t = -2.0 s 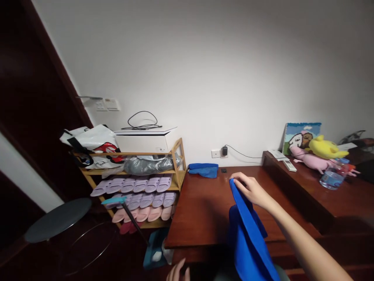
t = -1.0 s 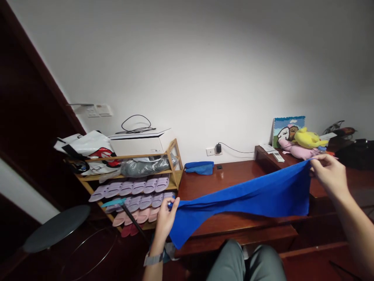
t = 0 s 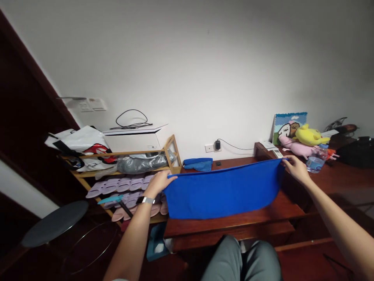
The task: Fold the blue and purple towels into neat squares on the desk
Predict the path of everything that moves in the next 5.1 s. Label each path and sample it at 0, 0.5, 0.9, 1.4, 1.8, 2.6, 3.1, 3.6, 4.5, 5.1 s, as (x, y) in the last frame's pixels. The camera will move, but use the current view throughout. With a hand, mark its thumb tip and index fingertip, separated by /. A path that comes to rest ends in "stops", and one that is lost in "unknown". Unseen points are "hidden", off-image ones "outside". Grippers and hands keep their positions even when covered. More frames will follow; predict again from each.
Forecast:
bright blue towel: (225, 191) (223, 191) (224, 204) stops
left hand: (177, 177)/(170, 180) (176, 215)/(180, 215) (174, 234)/(181, 227) (174, 244)/(179, 233) (186, 196)/(187, 191) (186, 195)/(186, 188) stops
right hand: (282, 159)/(283, 159) (279, 199)/(277, 197) (283, 217)/(281, 215) (285, 226)/(280, 216) (251, 193)/(250, 187) (197, 192)/(197, 185) (253, 183)/(256, 178) (253, 182)/(256, 179) (247, 186)/(250, 181) (254, 182)/(255, 178)

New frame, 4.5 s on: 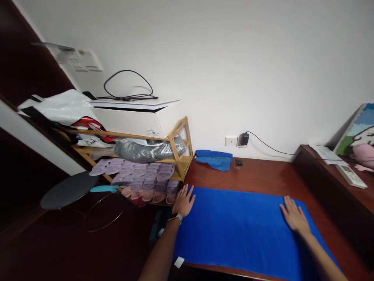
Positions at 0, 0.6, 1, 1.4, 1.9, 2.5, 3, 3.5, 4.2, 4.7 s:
right hand: (279, 206)/(282, 197) (291, 203)/(291, 195) (206, 207)/(206, 195) (263, 201)/(267, 193) (291, 204)/(295, 198) (204, 201)/(205, 189) (287, 205)/(290, 197) (295, 206)/(298, 199) (235, 201)/(236, 190) (297, 206)/(301, 200)

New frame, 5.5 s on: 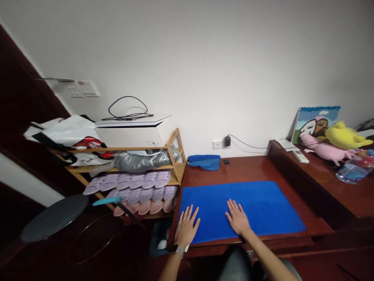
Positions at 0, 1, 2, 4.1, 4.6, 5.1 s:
left hand: (197, 218)/(198, 206) (195, 198)/(194, 190) (195, 194)/(193, 186) (311, 243)/(307, 235) (302, 225)/(310, 217) (281, 223)/(284, 214)
right hand: (226, 212)/(226, 202) (238, 197)/(238, 188) (269, 187)/(273, 182) (277, 181)/(274, 181) unknown

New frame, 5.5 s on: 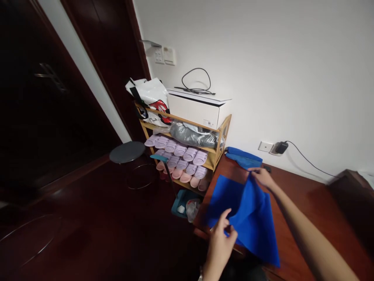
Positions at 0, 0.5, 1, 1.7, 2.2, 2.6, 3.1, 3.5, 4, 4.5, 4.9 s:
bright blue towel: (248, 215) (234, 211) (235, 211) (274, 214) (301, 244) (327, 265) (309, 250) (267, 217) (258, 215) (259, 222) (259, 225)
left hand: (229, 228)/(231, 211) (203, 222)/(205, 221) (201, 221)/(205, 220) (241, 187)/(237, 179) (259, 191)/(250, 180) (266, 208)/(256, 198) (257, 188)/(251, 184) (250, 180)/(251, 180) (247, 212)/(245, 200) (251, 208)/(253, 199) (249, 219)/(247, 206)
right hand: (251, 172)/(247, 170) (220, 177)/(217, 177) (230, 172)/(226, 170) (366, 211)/(347, 201) outside outside outside (291, 194)/(287, 189) (272, 214)/(273, 203) (281, 221)/(287, 216) (280, 210)/(280, 201)

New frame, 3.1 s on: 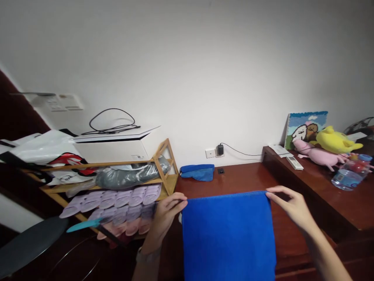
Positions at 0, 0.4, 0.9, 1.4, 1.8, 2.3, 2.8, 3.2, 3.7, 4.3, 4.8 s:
bright blue towel: (228, 236) (224, 218) (221, 221) (225, 228) (227, 231) (225, 226) stops
left hand: (184, 206)/(182, 204) (202, 195)/(205, 194) (211, 227)/(207, 216) (213, 221)/(214, 210) (215, 233)/(211, 220) (219, 216)/(218, 205) (245, 202)/(243, 195) (204, 204)/(202, 195) (201, 205)/(199, 196) (247, 206)/(243, 196) (204, 205)/(199, 196)
right hand: (273, 198)/(273, 195) (236, 189)/(234, 185) (232, 215)/(231, 203) (241, 216)/(246, 207) (238, 206)/(238, 197) (240, 202)/(240, 194) (243, 205)/(241, 196) (242, 203)/(242, 195) stops

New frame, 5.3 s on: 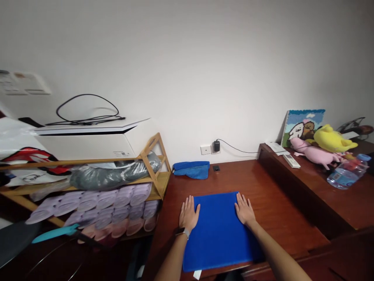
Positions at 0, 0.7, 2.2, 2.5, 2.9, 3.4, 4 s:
left hand: (199, 204)/(193, 195) (241, 202)/(239, 194) (226, 212)/(224, 200) (233, 225)/(228, 211) (204, 228)/(198, 214) (206, 227)/(202, 213) (214, 239)/(208, 223)
right hand: (235, 202)/(237, 194) (236, 206)/(235, 195) (239, 216)/(239, 204) (239, 217)/(240, 205) (241, 221)/(243, 208) (245, 232)/(245, 218) (245, 233)/(245, 219)

